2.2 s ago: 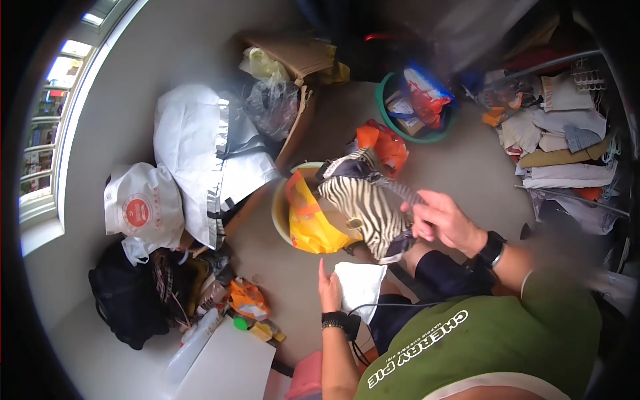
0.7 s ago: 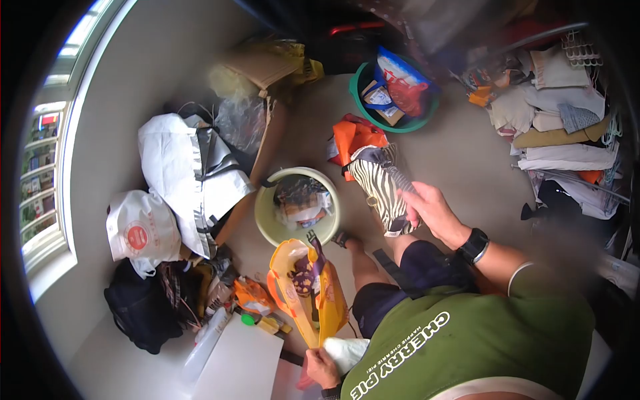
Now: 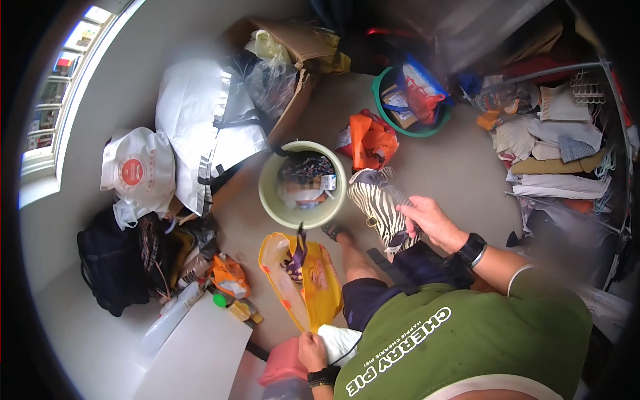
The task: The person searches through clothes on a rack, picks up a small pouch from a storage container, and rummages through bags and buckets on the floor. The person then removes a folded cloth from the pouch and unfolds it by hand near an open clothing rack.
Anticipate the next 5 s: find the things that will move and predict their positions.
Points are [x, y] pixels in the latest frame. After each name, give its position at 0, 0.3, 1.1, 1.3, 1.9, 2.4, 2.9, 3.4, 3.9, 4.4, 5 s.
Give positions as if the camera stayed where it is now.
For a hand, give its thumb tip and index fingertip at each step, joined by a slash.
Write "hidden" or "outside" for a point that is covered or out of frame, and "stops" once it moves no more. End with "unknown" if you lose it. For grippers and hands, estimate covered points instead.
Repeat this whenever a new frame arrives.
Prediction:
zebra-print handbag: [382, 212] [379, 219] [372, 226] [377, 220] [390, 211] [393, 195] [389, 177] [392, 171] [372, 175] [350, 182] [345, 181]
yellow tote bag with orange handles: [300, 282] [298, 291] [296, 284] [293, 284] [286, 268] [301, 179] [304, 169] [304, 164] [298, 170] [291, 215] [279, 242]
small white pouch: [339, 343] [339, 343] [341, 333] [341, 332] [343, 306] [350, 245] [348, 239] [350, 233] [364, 261] [373, 288] [359, 297]
left hand: [314, 336]/[312, 338] [315, 333]/[314, 336] [317, 318]/[314, 323] [316, 316]/[313, 322] [307, 289]/[305, 302] [332, 221]/[328, 230] [319, 218]/[318, 224] [323, 216]/[304, 197] [333, 247]/[312, 224] [357, 277]/[354, 251] [330, 290]/[315, 271]
right hand: [402, 206]/[403, 215] [397, 217]/[399, 226] [390, 224]/[395, 233] [393, 217]/[396, 227] [409, 204]/[408, 215] [418, 191]/[418, 200] [419, 175]/[414, 181] [421, 169]/[416, 175] [390, 172]/[380, 169] [343, 208]/[354, 209] [358, 215]/[359, 217]

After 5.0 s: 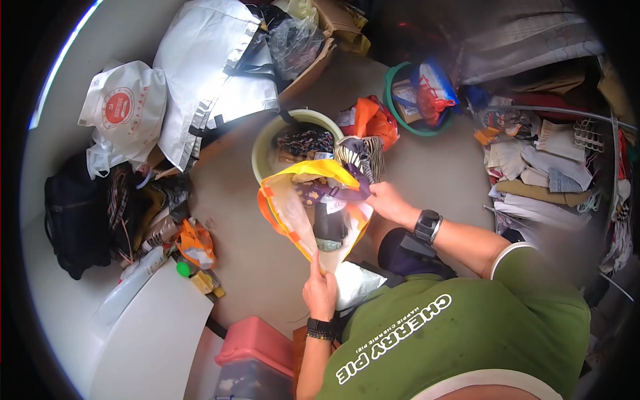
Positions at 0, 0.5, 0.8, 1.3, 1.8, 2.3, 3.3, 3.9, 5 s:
zebra-print handbag: [360, 159] [362, 153] [360, 155] [367, 163] [376, 153] [372, 139] [336, 200] [329, 197] [332, 209]
yellow tote bag with orange handles: [316, 210] [318, 206] [324, 217] [334, 218] [341, 209] [352, 207] [281, 235] [352, 161] [314, 159]
small white pouch: [357, 284] [333, 286] [309, 289] [320, 262] [326, 262] [329, 309] [315, 277] [304, 263] [325, 304]
left hand: [326, 273]/[312, 250] [304, 267]/[283, 248] [296, 266]/[279, 249] [301, 240]/[281, 228] [310, 241]/[311, 237] [313, 268]/[309, 244] [301, 244]/[285, 214] [285, 237]/[260, 210] [323, 265]/[312, 235]
right hand: [368, 198]/[367, 199] [367, 195]/[366, 196] [371, 201]/[376, 202] [385, 215]/[381, 214] [385, 205]/[380, 203] [379, 177]/[374, 173] [407, 216]/[382, 218] [363, 250]/[350, 258] [339, 172]/[337, 175]

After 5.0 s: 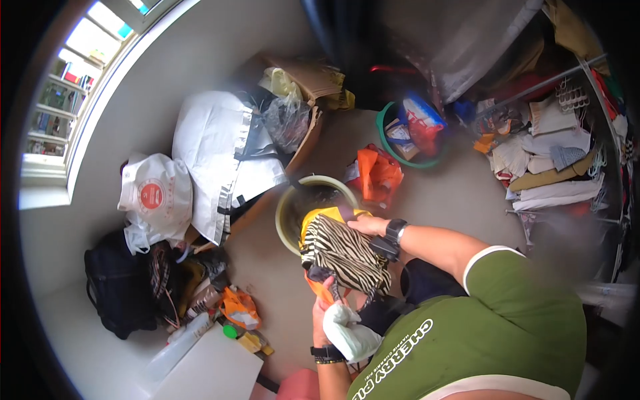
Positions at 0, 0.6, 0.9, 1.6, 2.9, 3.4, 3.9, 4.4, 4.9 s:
zebra-print handbag: [345, 256] [348, 264] [350, 259] [354, 261] [331, 265] [330, 275] [326, 292] [312, 285] [313, 276]
yellow tote bag with orange handles: [322, 219] [311, 229] [311, 232] [313, 240] [317, 227] [320, 230] [308, 264] [303, 305] [294, 300]
small white pouch: [349, 333] [347, 346] [353, 342] [361, 339] [321, 337] [319, 354] [308, 366] [300, 373] [318, 369]
left hand: [342, 301]/[331, 279] [349, 320]/[345, 298] [356, 317]/[356, 295] [364, 314]/[363, 292] [300, 316]/[305, 315] [309, 326]/[303, 324] [303, 351]/[308, 350] [301, 343]/[304, 341] [304, 352]/[311, 349]
right hand: [347, 224]/[348, 227] [329, 219]/[333, 226] [330, 209]/[327, 219] [337, 228]/[328, 222] [355, 244]/[356, 243] [350, 238]/[353, 243] [319, 295]/[301, 298] [341, 364]/[336, 361] [327, 252]/[320, 242]

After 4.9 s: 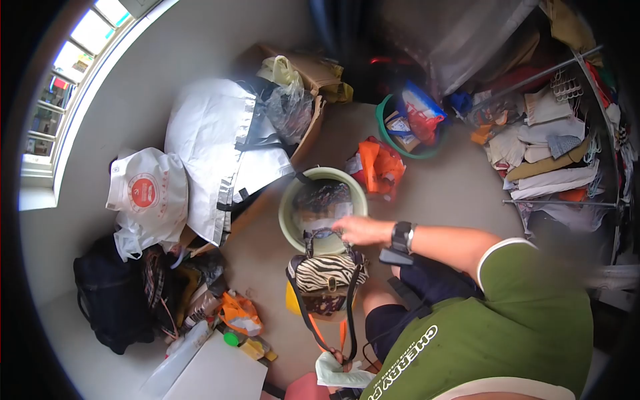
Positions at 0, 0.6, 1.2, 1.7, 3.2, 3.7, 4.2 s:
yellow tote bag with orange handles: [308, 300] [303, 281] [312, 272] [314, 274] hidden hidden [340, 271]
small white pouch: [341, 373] [344, 337] [368, 297] [370, 293] hidden [335, 299] [318, 310]
dark patterned cloth: [321, 197] [313, 202] [320, 237] [335, 240] stops
bundle of clear, orange and brown plastic bags: hidden hidden [312, 199] [311, 208] [310, 259] [308, 263] [295, 267]
left hand: [324, 357]/[331, 352] [332, 322]/[331, 320] [348, 291]/[348, 289] [351, 287]/[351, 285] [291, 277]/[287, 277] [287, 282]/[285, 283] [287, 284]/[285, 284]
right hand: [344, 245]/[335, 234] [328, 197]/[329, 189] [329, 237]/[327, 228] [317, 206]/[313, 200] [330, 201]/[332, 197] [326, 202]/[324, 199] [317, 220]/[317, 209]

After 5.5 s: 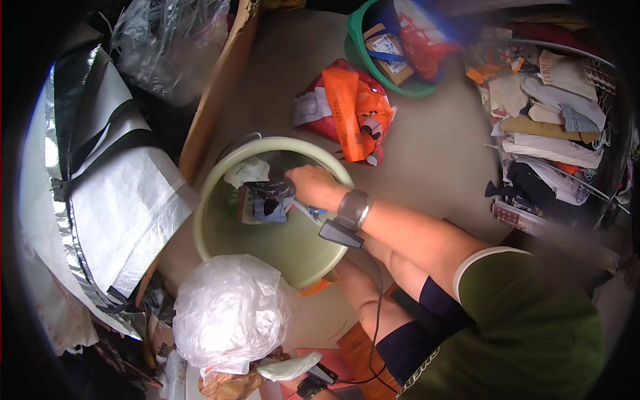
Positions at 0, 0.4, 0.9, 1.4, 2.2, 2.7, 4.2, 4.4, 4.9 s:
small white pouch: [290, 366] [293, 368] [308, 352] [319, 353] [314, 322] [311, 302] [377, 341] [380, 337] [394, 208]
bundle of clear, orange and brown plastic bags: [236, 325] [235, 320] [251, 314] [282, 273] [292, 273] [290, 232] [289, 213] stops
left hand: [265, 363]/[264, 356] [262, 364]/[264, 353] [272, 347]/[274, 336] [270, 330]/[273, 319] [261, 321]/[258, 305] [270, 296]/[251, 289] [348, 321]/[339, 303] [352, 318]/[344, 301] [375, 182]/[350, 176]
right hand: [304, 189]/[289, 179] [302, 186]/[295, 167] [274, 268]/[245, 236] [333, 187]/[318, 167] [312, 266]/[292, 257] [319, 188]/[321, 179] [427, 197]/[422, 191] [413, 192]/[407, 187] [384, 119]/[379, 110]

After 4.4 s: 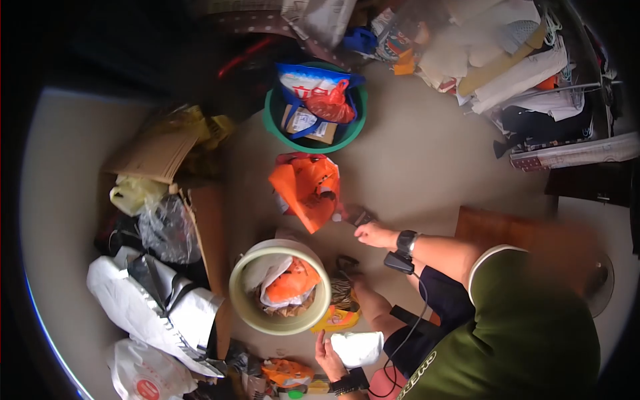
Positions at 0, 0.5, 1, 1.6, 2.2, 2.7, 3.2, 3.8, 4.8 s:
small white pouch: [357, 348] [358, 249] [345, 238] [398, 279] [406, 316] [392, 318] [397, 316] [401, 312] [381, 302]
orange bag with black lettering: [307, 191] [304, 192] [312, 205] [340, 242] [369, 272] [367, 276] [362, 266] [366, 271] [356, 254]
white plastic scoop: hidden [336, 213] hidden hidden [328, 208] [321, 195] [311, 154] [333, 192] [304, 144]
left hand: [328, 338]/[323, 328] [333, 239]/[319, 241] [321, 238]/[330, 237] [363, 272]/[373, 271] [381, 307]/[387, 309] [383, 306]/[381, 309] [379, 302]/[381, 305] [377, 302]/[382, 303] [378, 286]/[377, 288]
right hand: [359, 236]/[355, 232] [329, 182]/[322, 177] [343, 195]/[336, 195] [369, 210]/[369, 212] [330, 197]/[326, 194] [318, 181]/[313, 182] [307, 168]/[311, 157] [319, 193]/[333, 172] [306, 187]/[298, 167]

